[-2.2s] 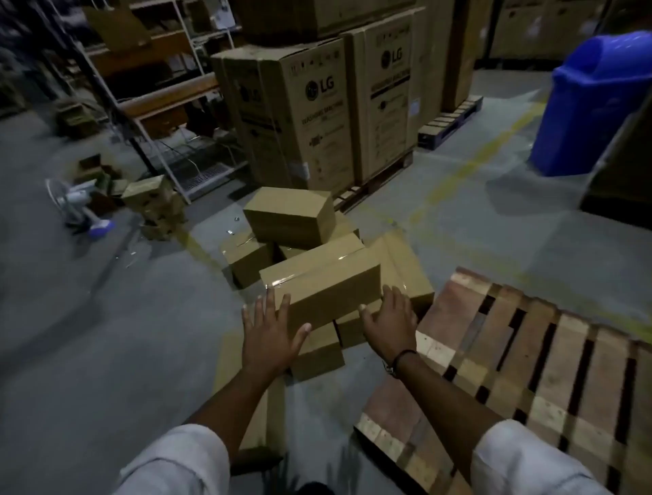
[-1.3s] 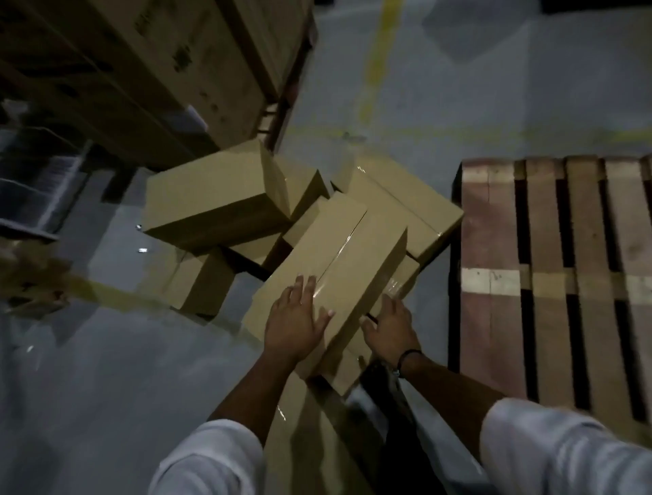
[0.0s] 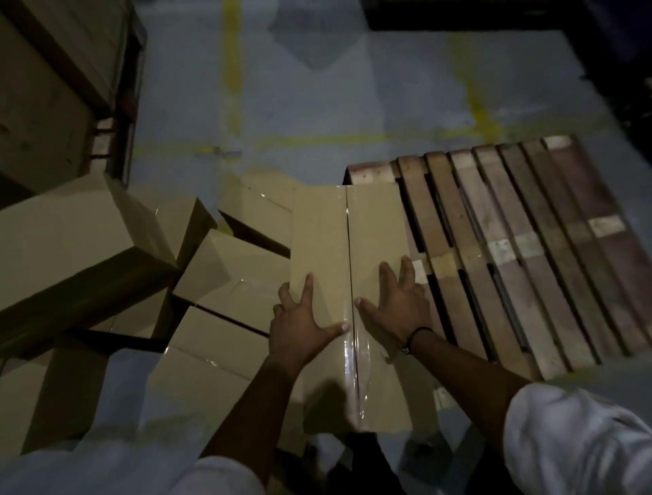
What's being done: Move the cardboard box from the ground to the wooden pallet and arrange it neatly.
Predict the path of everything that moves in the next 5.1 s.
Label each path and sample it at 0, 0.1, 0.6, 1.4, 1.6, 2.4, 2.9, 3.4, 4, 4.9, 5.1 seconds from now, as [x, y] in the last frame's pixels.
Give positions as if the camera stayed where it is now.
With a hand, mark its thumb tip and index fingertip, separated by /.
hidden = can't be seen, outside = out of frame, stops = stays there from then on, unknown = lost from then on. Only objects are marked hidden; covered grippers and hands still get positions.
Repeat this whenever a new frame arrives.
long taped cardboard box: [357, 306] [379, 293] [460, 232] [459, 191] [447, 193] [425, 183] [419, 184] [417, 183] [418, 182] [406, 176] [406, 176]
left hand: [350, 323]/[306, 271] [373, 314]/[330, 258] [461, 258]/[422, 201] [463, 224]/[429, 176] [449, 224]/[421, 180] [430, 212]/[404, 176] [418, 212]/[399, 174] [418, 212]/[396, 176] [416, 210]/[396, 173] [393, 212]/[361, 202] [363, 225]/[335, 216]
right hand: [357, 300]/[384, 262] [379, 289]/[407, 252] [464, 234]/[483, 201] [464, 197]/[474, 166] [451, 198]/[461, 170] [432, 187]/[437, 164] [427, 188]/[432, 166] [425, 188]/[429, 167] [425, 186]/[429, 165] [407, 196]/[402, 185] [382, 201]/[375, 190]

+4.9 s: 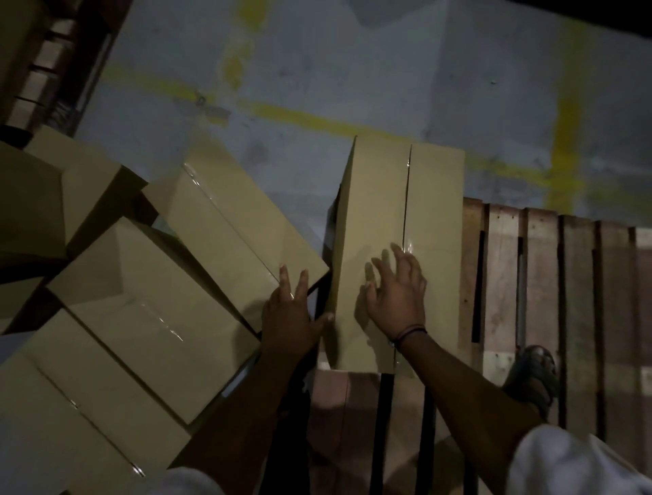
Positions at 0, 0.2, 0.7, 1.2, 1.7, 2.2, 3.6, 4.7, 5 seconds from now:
long taped cardboard box: [239, 230] [239, 230] [235, 240] [228, 230] [219, 165] [569, 184] [528, 270] [529, 273] [533, 274]
left hand: [334, 310]/[302, 269] [287, 309]/[257, 276] [232, 259]/[203, 243] [231, 251]/[189, 228] [190, 167]/[114, 114] [622, 144]/[514, 9] [506, 285]/[493, 252] [480, 295]/[469, 275] [494, 305]/[477, 269]
right hand: [372, 286]/[374, 263] [329, 283]/[329, 259] [246, 241]/[251, 209] [237, 232]/[240, 197] [225, 168]/[255, 103] outside [539, 288]/[550, 257] [544, 301]/[570, 265] [542, 303]/[570, 264]

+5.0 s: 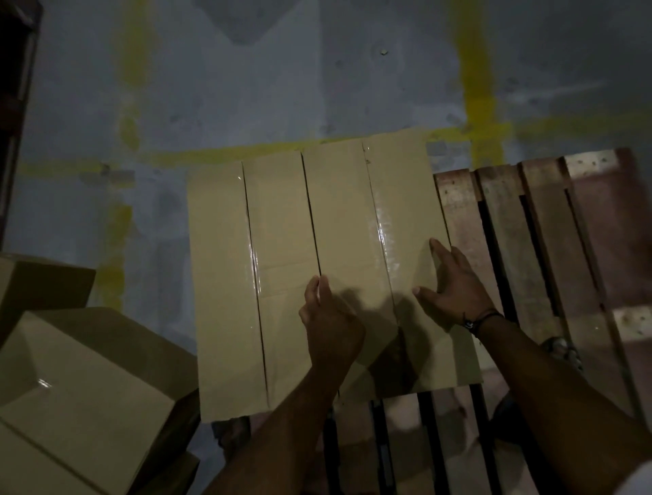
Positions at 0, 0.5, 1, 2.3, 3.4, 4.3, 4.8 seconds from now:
long taped cardboard box: [87, 398] [87, 398] [87, 398] [87, 398] [87, 398] [102, 387] [59, 434]
left hand: [348, 310]/[325, 275] [337, 350]/[335, 296] [330, 436]/[331, 379] [327, 426]/[315, 379] outside [51, 425]/[29, 433] outside
right hand: [414, 290]/[435, 237] [406, 296]/[438, 249] [388, 410]/[428, 352] [394, 410]/[404, 356] [87, 489]/[87, 440] [73, 413]/[70, 368] outside

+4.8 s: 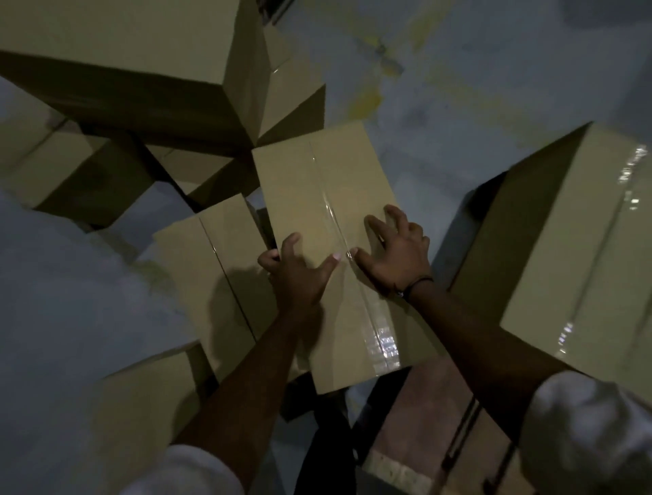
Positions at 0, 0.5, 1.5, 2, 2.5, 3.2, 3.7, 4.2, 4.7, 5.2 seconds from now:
long taped cardboard box: [346, 255] [651, 249] hidden outside outside outside outside outside outside outside
left hand: [341, 255]/[303, 237] outside unknown
right hand: [353, 250]/[370, 217] outside unknown

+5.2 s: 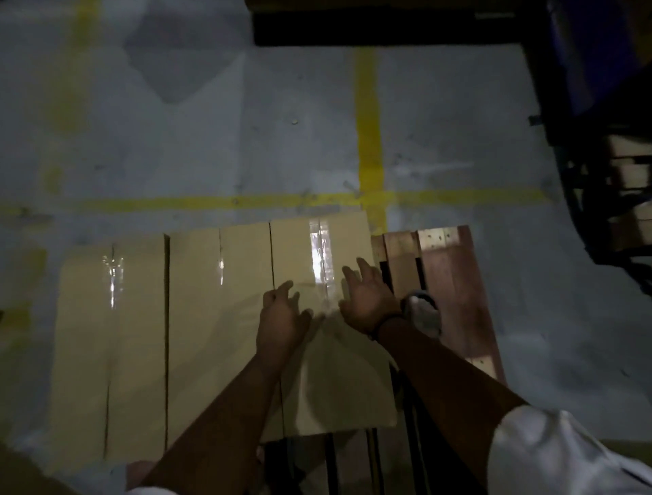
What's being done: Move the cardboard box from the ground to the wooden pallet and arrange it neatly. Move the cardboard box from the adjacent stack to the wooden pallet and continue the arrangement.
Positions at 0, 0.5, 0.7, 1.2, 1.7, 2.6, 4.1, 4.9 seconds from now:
long taped cardboard box: [328, 322] [327, 330] [326, 327] [327, 325] [331, 319] [325, 305] stops
left hand: [310, 314]/[291, 283] [327, 238]/[283, 230] [326, 238]/[280, 232] [332, 236]/[294, 259] [318, 300]/[285, 299] [320, 465]/[295, 423] unknown
right hand: [341, 302]/[348, 267] [367, 235]/[366, 231] [364, 232]/[365, 217] [351, 240]/[356, 231] [353, 308]/[358, 276] [365, 468]/[368, 418] unknown

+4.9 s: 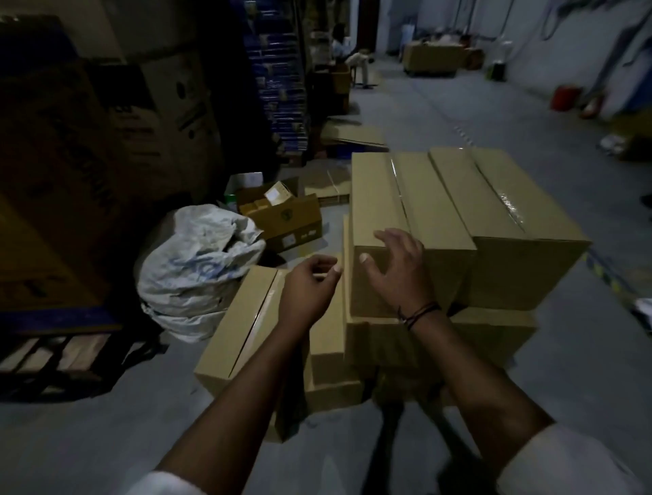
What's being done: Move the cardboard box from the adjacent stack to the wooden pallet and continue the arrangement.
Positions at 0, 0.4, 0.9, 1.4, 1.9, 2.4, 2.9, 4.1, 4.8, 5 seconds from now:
long taped cardboard box: [407, 225] [400, 229] [390, 238] [380, 240] [344, 235] [242, 291] [81, 493] outside outside outside
left hand: [338, 266]/[338, 263] [386, 224]/[369, 211] [385, 195]/[367, 186] [380, 193]/[363, 181] [349, 192]/[330, 176] [222, 268]/[188, 254] outside outside outside outside
right hand: [365, 257]/[375, 235] [407, 211]/[425, 202] [403, 195]/[419, 190] [401, 189]/[416, 181] [368, 181]/[379, 167] [242, 244]/[252, 219] outside/[5, 438] outside outside outside

